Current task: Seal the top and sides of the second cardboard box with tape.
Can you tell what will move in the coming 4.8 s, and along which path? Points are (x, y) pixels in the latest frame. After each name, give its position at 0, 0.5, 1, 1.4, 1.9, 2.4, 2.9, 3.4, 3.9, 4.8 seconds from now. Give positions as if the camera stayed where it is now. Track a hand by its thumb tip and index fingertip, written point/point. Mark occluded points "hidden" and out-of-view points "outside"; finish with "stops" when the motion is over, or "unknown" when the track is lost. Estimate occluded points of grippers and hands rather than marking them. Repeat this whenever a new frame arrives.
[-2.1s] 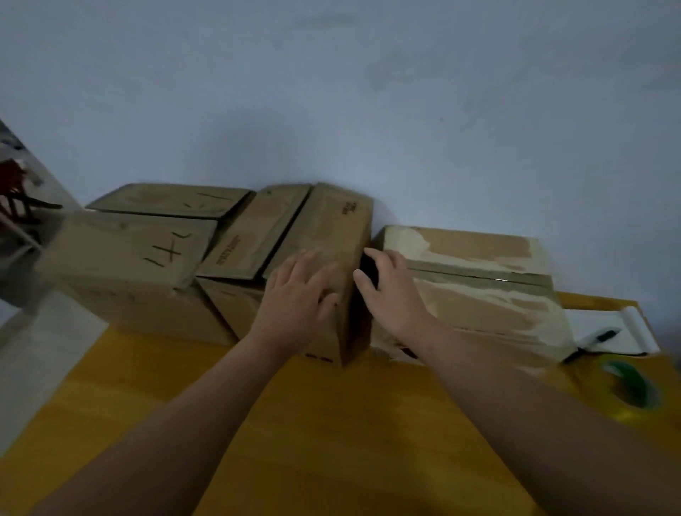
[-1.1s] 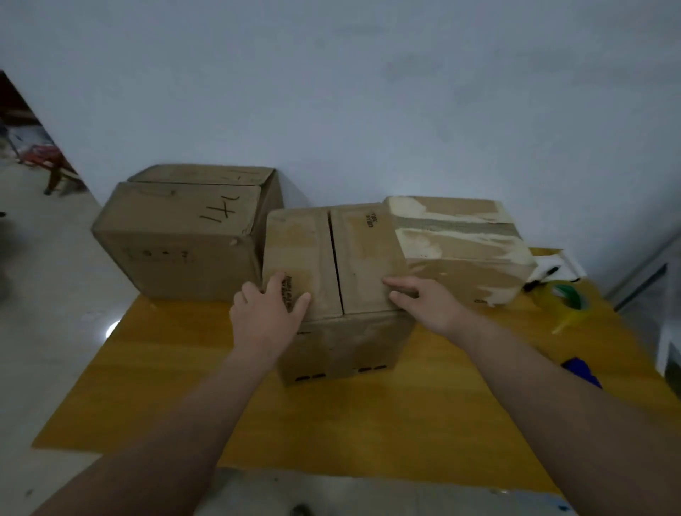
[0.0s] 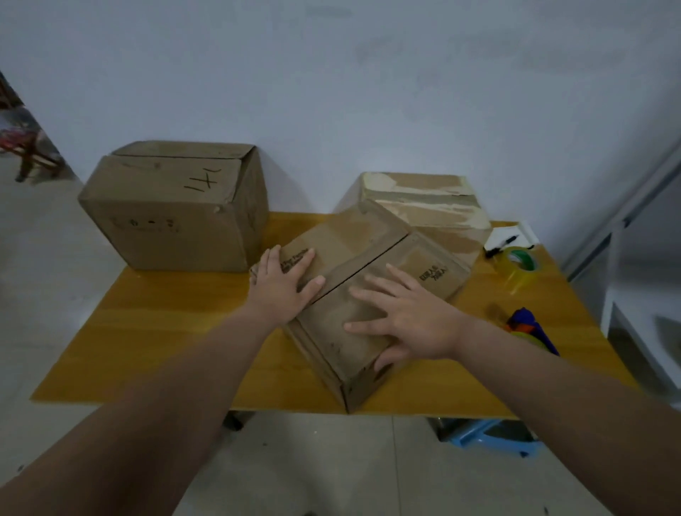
brown cardboard box with black printed text: (356, 298) (370, 292) (378, 292) stops
orange and blue tape dispenser with tape roll: (529, 334) (529, 334) (529, 334) (518, 354) (522, 252) (426, 233) (354, 227) (379, 240) (390, 240) (385, 245)
left hand: (322, 276)/(311, 249) (361, 256)/(359, 248) (538, 304)/(532, 279) (513, 346)/(498, 324) (556, 215)/(543, 262) (396, 163)/(406, 174) (292, 207)/(287, 226) (238, 247)/(234, 255) (259, 247)/(259, 260) (290, 273)/(289, 297)
right hand: (370, 363)/(341, 320) (343, 308)/(351, 289) (536, 317)/(540, 296) (529, 363)/(540, 349) (551, 251)/(548, 214) (431, 232)/(442, 169) (330, 232)/(310, 174) (354, 245)/(329, 210) (369, 241)/(346, 212) (363, 251)/(339, 224)

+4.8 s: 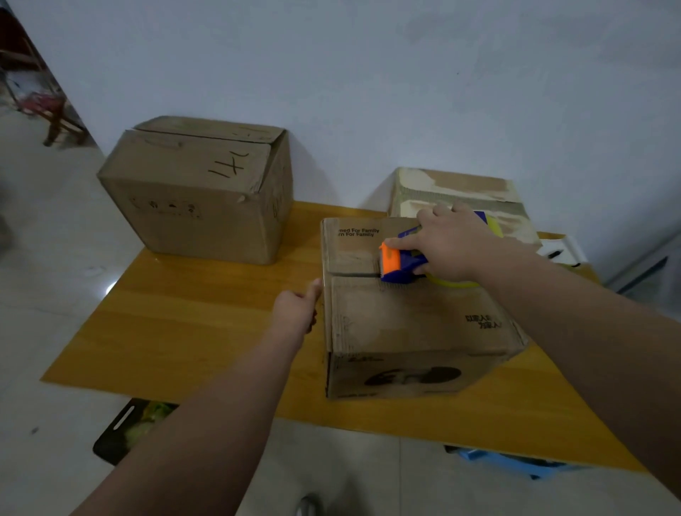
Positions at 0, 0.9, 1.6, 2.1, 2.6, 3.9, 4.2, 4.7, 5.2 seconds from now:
brown cardboard box with black printed text: (413, 309) (417, 311) (411, 304) (415, 305) (421, 310) (427, 297) (426, 297) (401, 294) (403, 294)
orange and blue tape dispenser with tape roll: (428, 259) (446, 255) (549, 257) (537, 271) (541, 276) (506, 336) (499, 337) stops
left hand: (318, 278)/(314, 305) (382, 304)/(359, 235) (372, 292)/(351, 235) (475, 298)/(426, 251) (454, 289)/(389, 249) (497, 299)/(479, 261) (455, 295)/(423, 264) (452, 310)/(418, 262) (438, 300)/(405, 259)
right hand: (403, 264)/(379, 231) (418, 275)/(391, 218) (508, 264)/(482, 222) (497, 270)/(473, 234) (501, 278)/(481, 235) (496, 349)/(495, 311) (520, 296)/(506, 269) (390, 229)/(398, 210) (392, 251)/(399, 214)

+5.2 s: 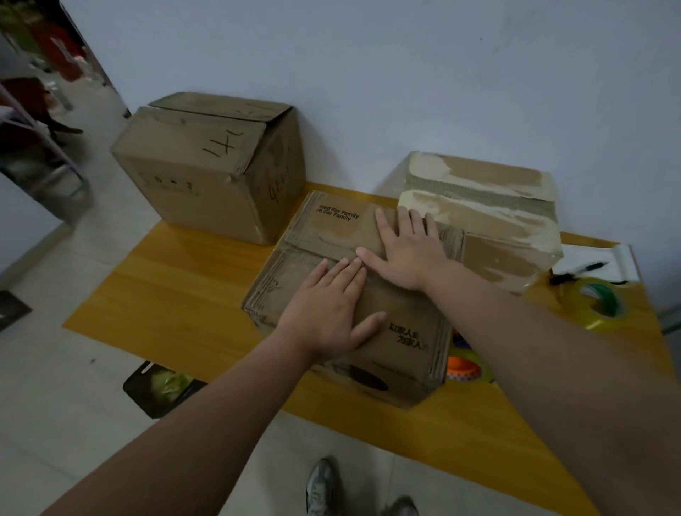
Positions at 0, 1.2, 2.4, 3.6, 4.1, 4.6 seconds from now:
orange and blue tape dispenser with tape roll: (465, 364) (472, 351) (532, 338) (489, 344) (498, 371) (456, 365)
left hand: (383, 309)/(365, 258) (463, 317)/(472, 263) (449, 294)/(454, 252) (438, 291)/(449, 250) (449, 290)/(449, 252) (449, 292)/(447, 253)
right hand: (357, 247)/(379, 207) (470, 371)/(497, 307) (497, 326)/(475, 271) (461, 334)/(463, 316) (493, 340)/(505, 330) (481, 334)/(500, 342)

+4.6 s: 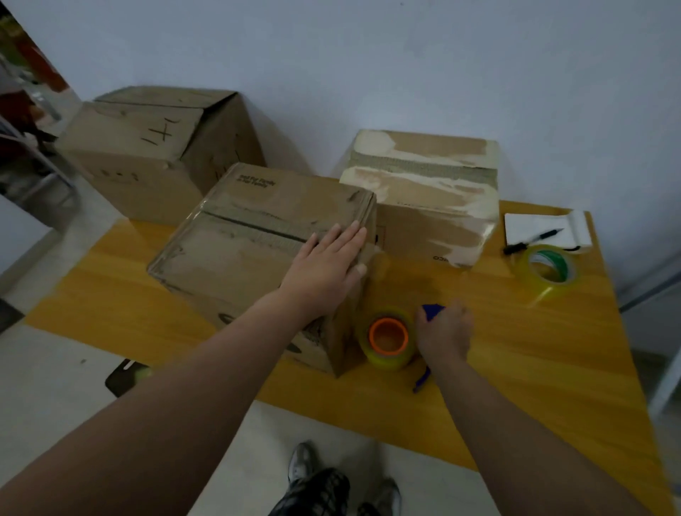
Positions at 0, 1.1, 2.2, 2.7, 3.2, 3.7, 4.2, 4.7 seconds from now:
brown cardboard box with black printed text: (271, 261) (271, 263) (280, 271) (239, 258) (228, 231) (242, 226) (240, 220) (234, 215)
orange and blue tape dispenser with tape roll: (402, 338) (411, 337) (411, 337) (411, 337) (411, 337) (404, 336) (386, 326) (273, 259)
left hand: (363, 259)/(364, 222) (338, 265)/(337, 226) (230, 251)/(230, 210) (219, 326)/(255, 262) (225, 294)/(224, 245) (266, 301)/(268, 257) (258, 281)/(258, 240) (140, 165)/(209, 246)
right hand: (417, 304)/(439, 311) (376, 265)/(386, 256) (350, 237)/(373, 237) (287, 257)/(339, 207) (316, 279)/(300, 262) (391, 340)/(421, 320) (376, 330)/(400, 310) (238, 263)/(238, 212)

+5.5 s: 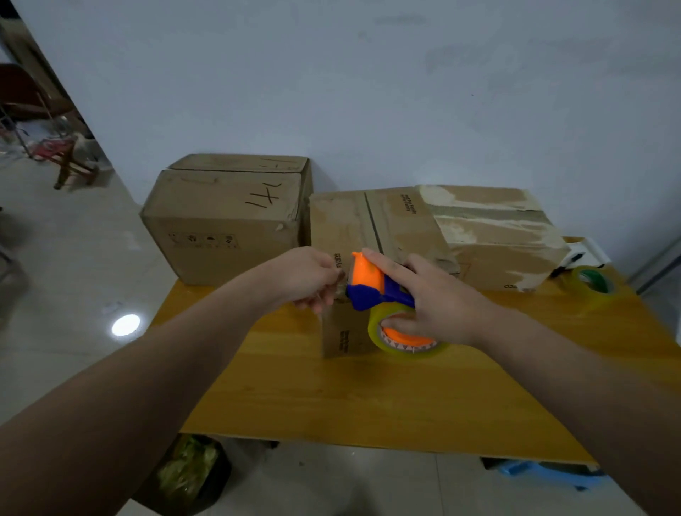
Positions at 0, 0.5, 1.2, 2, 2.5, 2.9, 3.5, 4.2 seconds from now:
orange and blue tape dispenser with tape roll: (392, 305) (390, 280) (371, 275) (364, 273) (367, 270) stops
left hand: (339, 266)/(335, 286) (286, 274)/(281, 292) (289, 278)/(271, 301) (298, 301)/(288, 313) (314, 300)/(302, 258) (335, 310)/(330, 251) (332, 299)/(311, 268) (321, 292)/(326, 268)
right hand: (376, 324)/(370, 246) (379, 290)/(353, 235) (355, 283)/(324, 240) (353, 284)/(322, 243) (352, 283)/(321, 243) (351, 280)/(320, 241) (353, 282)/(322, 243) (351, 286)/(321, 245)

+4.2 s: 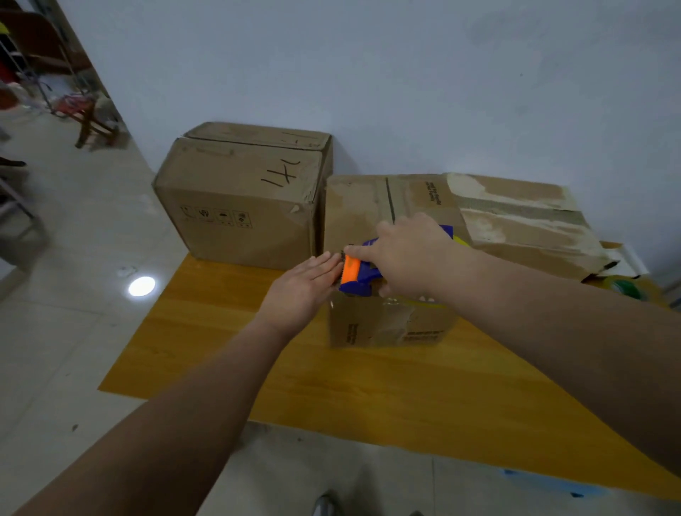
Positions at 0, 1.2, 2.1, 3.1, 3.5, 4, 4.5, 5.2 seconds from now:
brown cardboard box with black printed text: (389, 255) (389, 250) (391, 249) (396, 252) (397, 252) (402, 248) stops
orange and blue tape dispenser with tape roll: (388, 271) (463, 269) (529, 275) (549, 280) (585, 289) (530, 309) (524, 347) (485, 358)
left hand: (334, 285)/(342, 260) (388, 297)/(392, 248) (461, 303)/(450, 254) (449, 294)/(460, 255) (455, 299)/(453, 262) (462, 292)/(450, 275) (467, 288)/(448, 274) (473, 287)/(448, 273)
right hand: (367, 283)/(338, 236) (430, 293)/(406, 235) (494, 284)/(467, 242) (530, 304)/(502, 243) (566, 315)/(542, 258) (517, 310)/(487, 274) (501, 334)/(497, 297) (482, 309)/(486, 298)

